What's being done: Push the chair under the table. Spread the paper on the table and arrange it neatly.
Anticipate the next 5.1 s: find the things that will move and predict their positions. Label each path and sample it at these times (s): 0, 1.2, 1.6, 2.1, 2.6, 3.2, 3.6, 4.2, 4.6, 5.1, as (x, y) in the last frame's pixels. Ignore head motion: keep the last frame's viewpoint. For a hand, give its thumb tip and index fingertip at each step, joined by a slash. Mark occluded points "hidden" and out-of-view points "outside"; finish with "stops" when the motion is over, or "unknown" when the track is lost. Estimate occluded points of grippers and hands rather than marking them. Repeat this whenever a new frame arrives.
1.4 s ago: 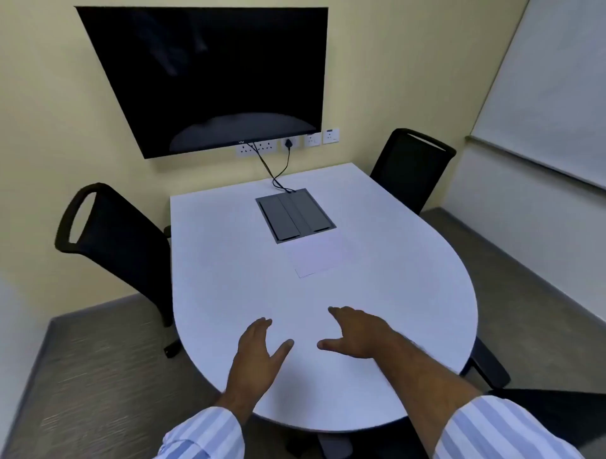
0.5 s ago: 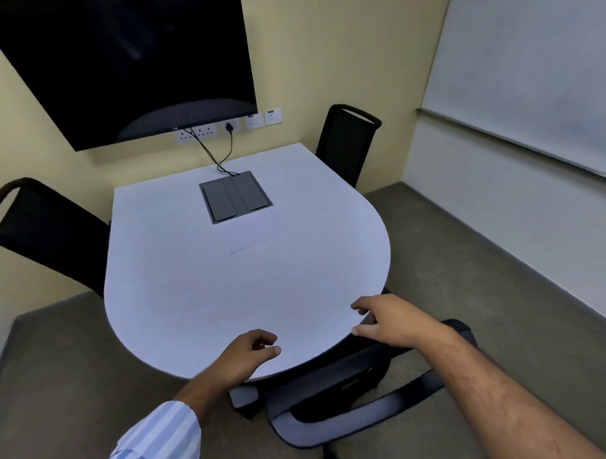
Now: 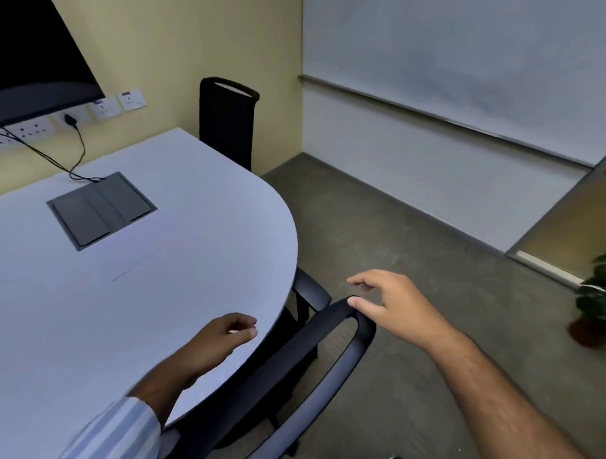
left hand: (254, 329)/(256, 324) (317, 234)/(318, 233) (279, 219)/(277, 219) (260, 217)/(257, 218) (257, 195)/(255, 195) (233, 207)/(233, 208) (223, 206)/(224, 208) (202, 208)/(206, 212) (191, 221)/(177, 235) (191, 222)/(174, 233)
right hand: (351, 300)/(348, 282) (372, 212)/(367, 206) (317, 180)/(310, 177) (271, 176)/(264, 174) (249, 162)/(239, 161) (229, 168)/(224, 169) (212, 173)/(211, 174) (180, 189)/(181, 191) (166, 205)/(156, 207) (164, 213)/(157, 212)

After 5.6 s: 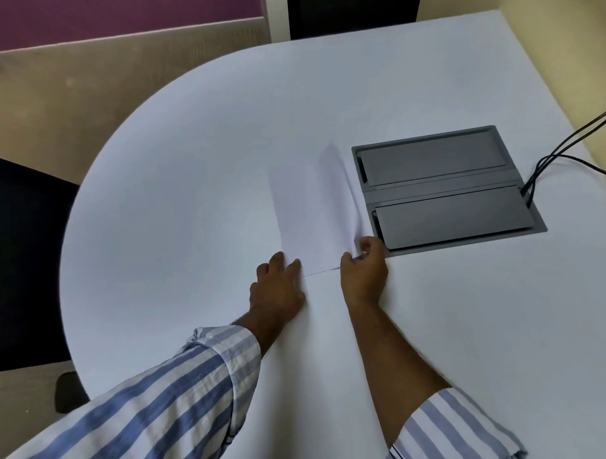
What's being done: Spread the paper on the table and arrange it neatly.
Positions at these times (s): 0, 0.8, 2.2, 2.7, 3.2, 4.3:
white paper sheet: (317, 212) (302, 230) (184, 241) (182, 239) (180, 224) (179, 224)
left hand: (301, 294)/(295, 263) (261, 251)/(264, 250) (96, 272)/(97, 256) (112, 254)/(103, 232) (120, 263)/(117, 236) (147, 274)/(150, 260)
right hand: (348, 257)/(361, 243) (328, 276)/(341, 266) (173, 289)/(178, 290) (162, 272)/(163, 275) (172, 279)/(195, 253) (211, 277)/(226, 262)

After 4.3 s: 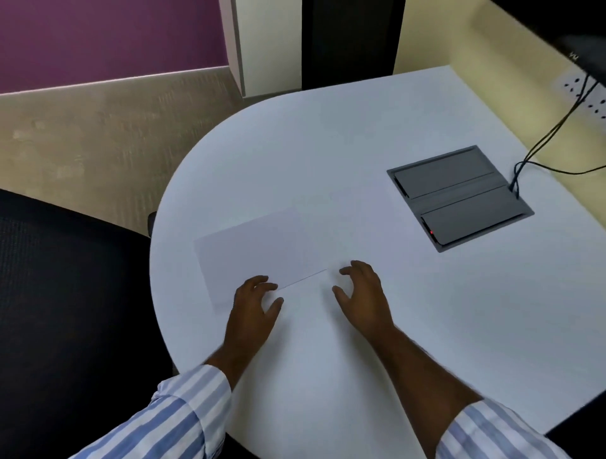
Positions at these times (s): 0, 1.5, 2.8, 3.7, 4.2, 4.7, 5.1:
white paper sheet: (369, 225) (369, 225) (375, 228) (378, 227) (388, 222) (426, 213) (482, 236)
left hand: (279, 299)/(276, 286) (391, 281)/(379, 269) (396, 301)/(377, 265) (381, 256)/(382, 268) (394, 245)/(388, 266) (431, 255)/(435, 266) (485, 315)/(478, 298)
right hand: (338, 289)/(343, 275) (416, 272)/(417, 252) (422, 259)/(428, 242) (429, 247)/(437, 246) (442, 238)/(445, 241) (498, 246)/(504, 250) (589, 297)/(603, 304)

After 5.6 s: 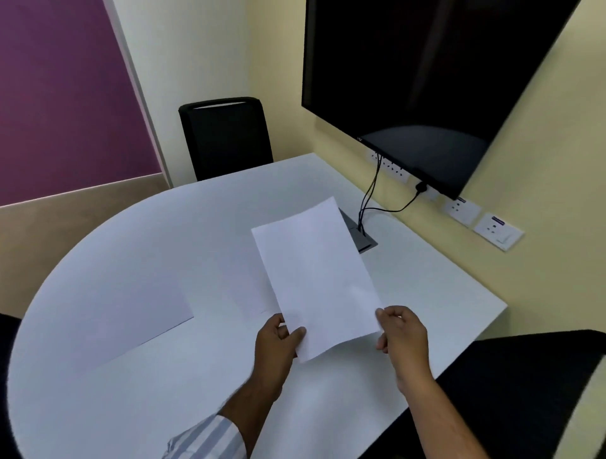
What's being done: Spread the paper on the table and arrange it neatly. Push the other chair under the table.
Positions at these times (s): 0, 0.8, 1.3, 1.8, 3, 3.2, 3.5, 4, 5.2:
white paper sheet: (317, 277) (357, 312) (393, 308) stops
left hand: (301, 332)/(299, 319) (358, 343)/(346, 332) (397, 332)/(382, 323) (403, 342)/(377, 319) (409, 340)/(390, 319) (404, 345)/(386, 324) (406, 348)/(386, 323) (407, 346)/(386, 321) (301, 442)/(291, 431)
right hand: (378, 314)/(380, 319) (418, 307)/(421, 313) (446, 314)/(448, 314) (442, 319)/(439, 316) (426, 328)/(420, 310) (424, 328)/(421, 307) (423, 327)/(422, 307) (425, 327)/(424, 307) (371, 364)/(364, 337)

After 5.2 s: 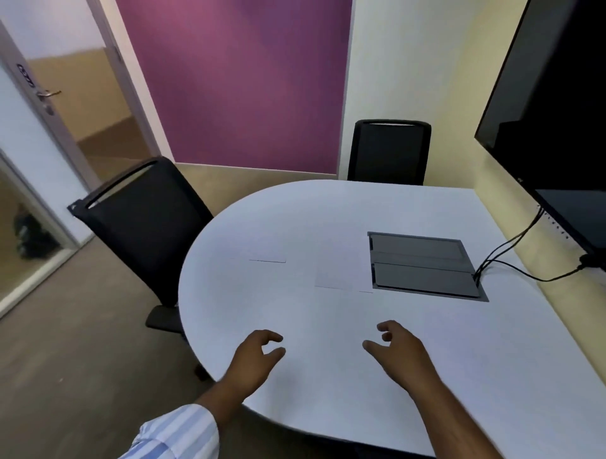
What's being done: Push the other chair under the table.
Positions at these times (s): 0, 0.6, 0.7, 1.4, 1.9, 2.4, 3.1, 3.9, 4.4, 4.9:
left hand: (278, 348)/(277, 339) (112, 378)/(112, 367) (100, 372)/(100, 363) (78, 305)/(79, 302) (87, 270)/(89, 268) (61, 174)/(65, 169) (125, 151)/(146, 149) (174, 139)/(198, 142) (210, 142)/(231, 147) (257, 158)/(264, 159)
right hand: (359, 341)/(372, 326) (188, 371)/(210, 355) (171, 360)/(193, 345) (138, 298)/(155, 291) (126, 264)/(137, 261) (73, 191)/(85, 185) (131, 163)/(151, 165) (159, 142)/(185, 154) (201, 153)/(221, 165) (241, 168)/(254, 178)

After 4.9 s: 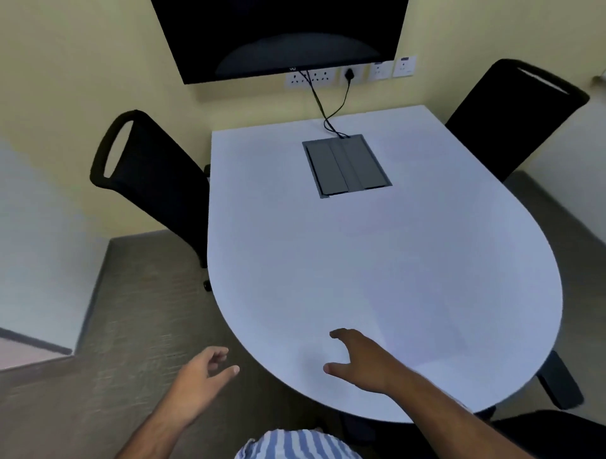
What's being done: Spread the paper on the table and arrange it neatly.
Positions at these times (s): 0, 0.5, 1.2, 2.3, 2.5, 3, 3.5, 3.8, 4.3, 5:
white paper sheet: (367, 212) (367, 212) (367, 212) (367, 212) (367, 212) (370, 203) (366, 199) (352, 201) (297, 179) (251, 155)
left hand: (236, 374)/(229, 358) (252, 309)/(252, 301) (283, 264)/(287, 260) (321, 207)/(317, 202) (331, 199)/(327, 193) (339, 201)/(336, 193) (331, 197)/(335, 190) (314, 200)/(318, 191) (254, 184)/(257, 173) (222, 160)/(222, 156)
right hand: (325, 365)/(331, 330) (319, 361)/(333, 349) (296, 311)/(312, 308) (351, 229)/(359, 235) (350, 233)/(360, 239) (344, 230)/(358, 233) (349, 223)/(363, 233) (346, 223)/(347, 232) (305, 206)/(305, 212) (250, 178)/(246, 185)

